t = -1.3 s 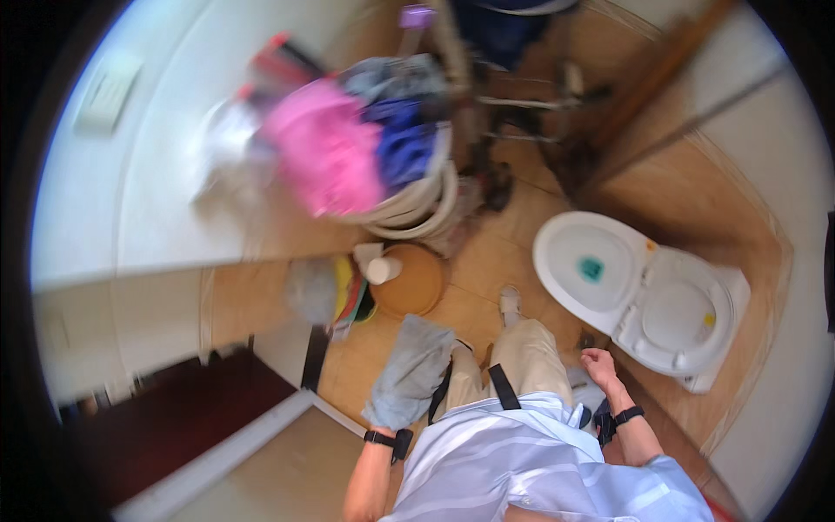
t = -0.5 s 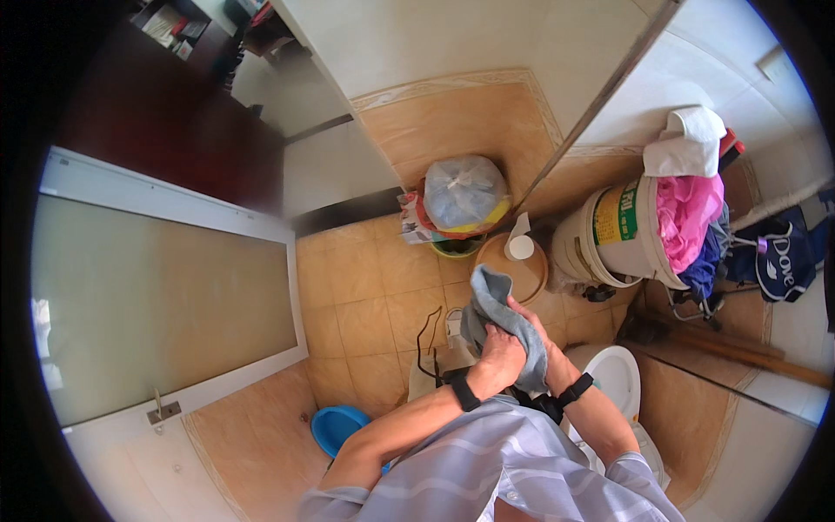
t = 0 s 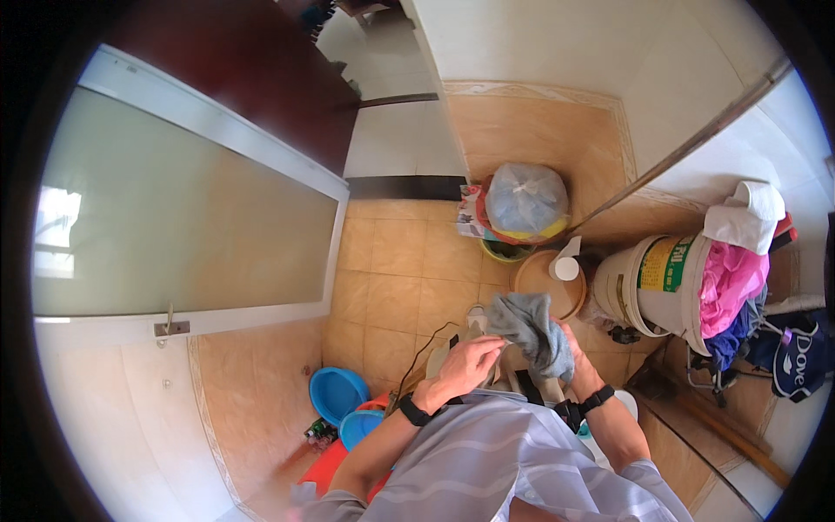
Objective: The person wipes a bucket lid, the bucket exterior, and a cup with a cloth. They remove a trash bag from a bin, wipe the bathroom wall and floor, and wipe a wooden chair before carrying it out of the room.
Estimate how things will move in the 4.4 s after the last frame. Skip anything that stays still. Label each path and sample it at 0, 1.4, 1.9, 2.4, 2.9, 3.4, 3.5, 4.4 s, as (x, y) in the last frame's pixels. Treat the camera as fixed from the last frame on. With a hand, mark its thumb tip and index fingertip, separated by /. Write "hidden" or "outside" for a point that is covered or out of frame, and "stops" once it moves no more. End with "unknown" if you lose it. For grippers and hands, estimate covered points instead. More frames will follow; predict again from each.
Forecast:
gray-blue cloth: (530, 331) (507, 343) (499, 351) (440, 317) (431, 335) (463, 342) (478, 341) (491, 334)
left hand: (497, 349)/(501, 340) (419, 279)/(423, 276) (453, 237)/(456, 238) (442, 213)/(443, 215) (435, 238)/(436, 240) (419, 241)/(419, 241) (416, 237)/(416, 237) (563, 284)/(579, 253)
right hand: (545, 311)/(524, 311) (527, 333)/(508, 327) (518, 351)/(510, 335) (457, 328)/(456, 310) (448, 343)/(447, 328) (477, 348)/(476, 335) (492, 348)/(491, 338) (497, 337)/(495, 334)

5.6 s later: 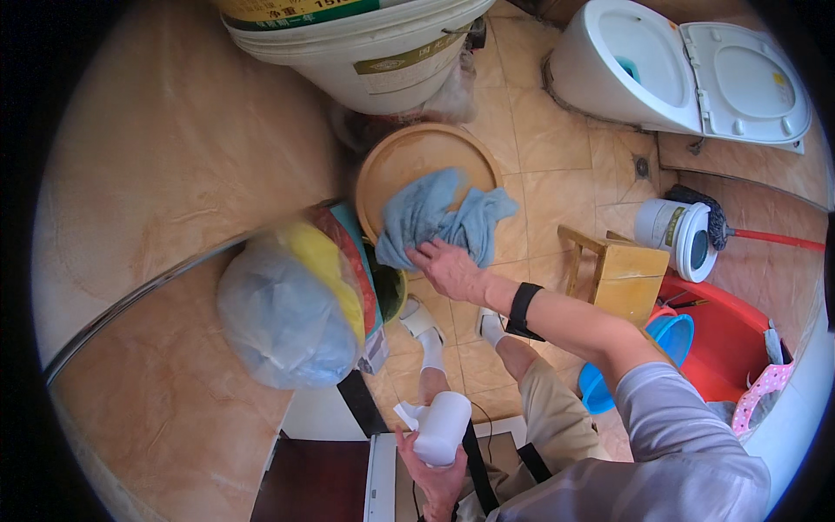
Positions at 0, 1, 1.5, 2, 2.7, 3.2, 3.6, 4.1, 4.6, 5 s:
gray-blue cloth: (441, 219) (498, 205) (501, 265) (522, 344) (546, 331) (529, 182) (455, 178) (547, 185) (546, 220) (501, 220)
white toilet paper roll: (442, 427) (467, 417) (474, 392) (650, 328) (636, 299) stops
orange lidded bucket: (428, 187) (428, 187) (428, 187) (428, 187) (428, 187) (477, 190) (488, 185) (494, 185) (505, 187) (506, 185)
left hand: (461, 446)/(420, 430) (481, 438)/(437, 417) (481, 414)/(446, 384) (632, 345)/(656, 314) (570, 251)/(548, 227) (445, 233)/(434, 225) (451, 236)/(438, 222) (452, 224)/(429, 206) (462, 223)/(437, 208) (460, 222)/(442, 205)
right hand: (431, 268)/(411, 241) (495, 215)/(502, 185) (516, 263)/(514, 242) (514, 357)/(511, 340) (553, 339)/(553, 322) (543, 191)/(546, 160) (461, 226)/(446, 199) (560, 196)/(559, 169) (530, 248)/(532, 224) (494, 231)/(494, 202)

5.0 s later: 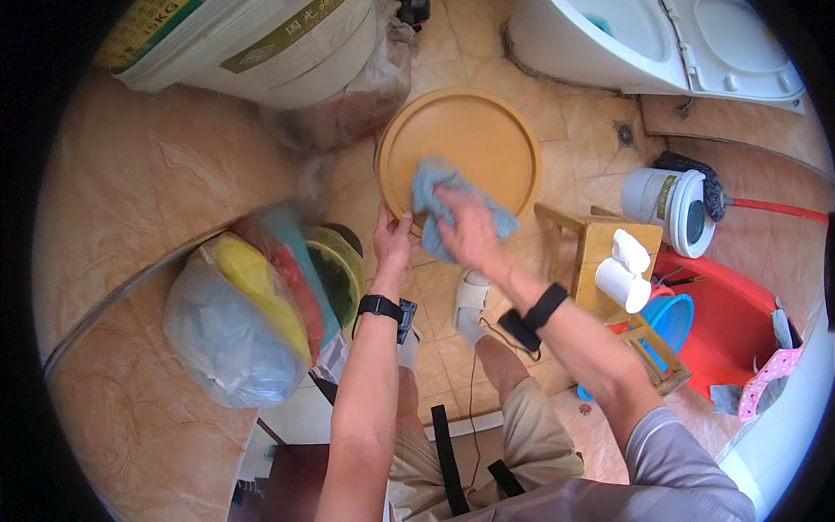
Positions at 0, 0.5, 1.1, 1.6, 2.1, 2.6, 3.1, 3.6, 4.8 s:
gray-blue cloth: (450, 206) (496, 221) (541, 312) (626, 352) hidden (632, 367) hidden (721, 377) (756, 490)
orange lidded bucket: (459, 164) (459, 168) (463, 184) (467, 313) (424, 433) outside outside outside hidden
left hand: (408, 212)/(390, 195) (413, 209)/(396, 195) (439, 241)/(435, 239) (417, 416)/(433, 384) outside/(362, 488) outside outside unknown
right hand: (444, 219)/(441, 186) (504, 228)/(503, 202) (561, 304)/(562, 296) (614, 390)/(635, 360) unknown

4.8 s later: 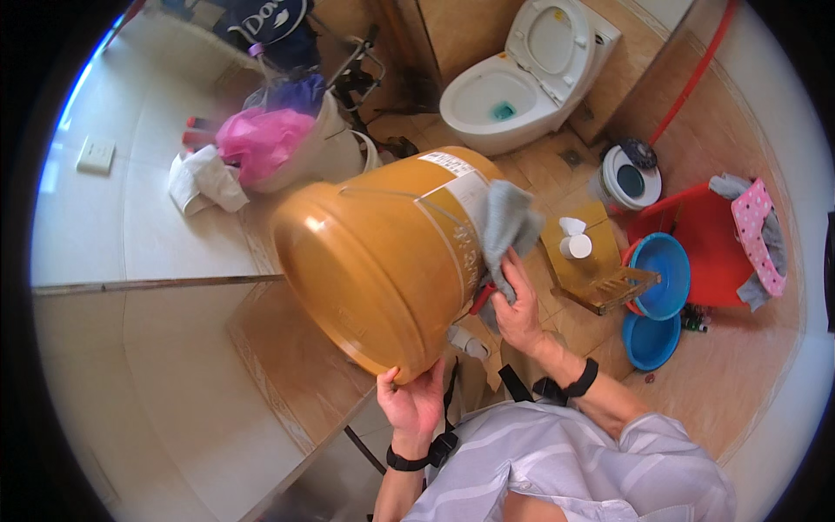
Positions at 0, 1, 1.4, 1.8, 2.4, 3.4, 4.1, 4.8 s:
gray-blue cloth: (505, 228) hidden hidden (577, 216) (555, 319) (513, 298) (374, 198) (339, 241)
orange lidded bucket: (391, 254) (481, 244) (479, 283) (437, 296) (462, 263) (469, 240) (422, 245) (422, 245)
left hand: (389, 364)/(403, 335) (406, 365)/(440, 351) (374, 399)/(399, 386) (421, 376)/(431, 362) (468, 308)/(477, 308) (473, 276)/(478, 278) (452, 352)/(446, 348) (458, 350)/(452, 342)
right hand: (500, 288)/(497, 249) (515, 282)/(496, 274) (571, 211)/(554, 207) (595, 206)/(581, 200) (572, 325)/(562, 312) (523, 299)/(517, 291) (377, 185)/(378, 171) (346, 219)/(341, 222)

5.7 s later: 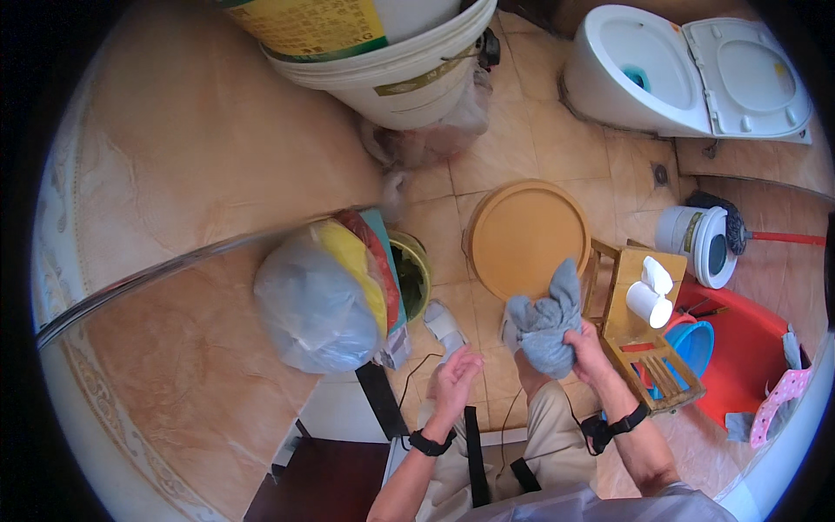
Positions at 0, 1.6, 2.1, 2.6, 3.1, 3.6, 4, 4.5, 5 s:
gray-blue cloth: (548, 321) (525, 316) (509, 321) (420, 293) (415, 287) (414, 288) (412, 295) (412, 295) (409, 285)
left hand: (475, 360)/(469, 341) (355, 374)/(367, 369) (346, 347)/(354, 341) (334, 351)/(337, 345) (350, 357)/(338, 349) (354, 356)/(342, 351) (344, 359)/(357, 348) stops
right hand: (562, 334)/(551, 314) (524, 308)/(524, 303) (504, 324)/(509, 314) (401, 299)/(417, 280) (386, 289)/(403, 262) (389, 291)/(399, 267) (389, 294)/(390, 275) (395, 271)/(390, 272) (380, 245)/(373, 251)

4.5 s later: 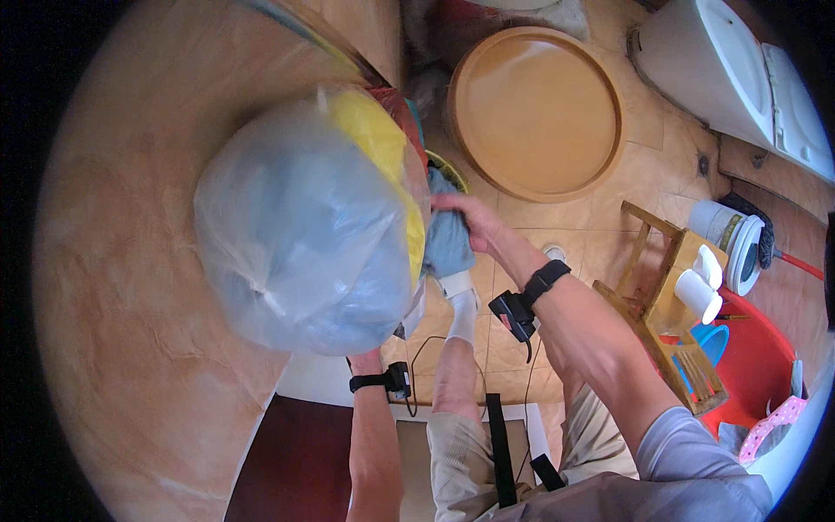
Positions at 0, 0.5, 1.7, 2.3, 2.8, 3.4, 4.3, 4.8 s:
gray-blue cloth: (446, 235) (442, 221) hidden hidden hidden (643, 343) (569, 378) (529, 396)
box stacked with filled plastic bags: (312, 222) (316, 222) (621, 194) (633, 132) (640, 140) (629, 141) stops
trash bin with green liner: (446, 174) (446, 174) (446, 174) (446, 174) (446, 174) (407, 208) (372, 360) (356, 373)
left hand: (338, 316)/(352, 301) (335, 312)/(347, 297) (475, 302)/(471, 268) (469, 220)/(485, 205) (479, 224)/(486, 209) (405, 254)/(404, 255) (387, 393)/(387, 392) (377, 403)/(375, 401)
right hand: (430, 196)/(417, 199) (412, 156)/(395, 167) (672, 215)/(656, 206) (694, 176)/(683, 168) (699, 182)/(689, 174) (663, 320)/(656, 313) (573, 386)/(574, 380) (531, 405)/(536, 398)

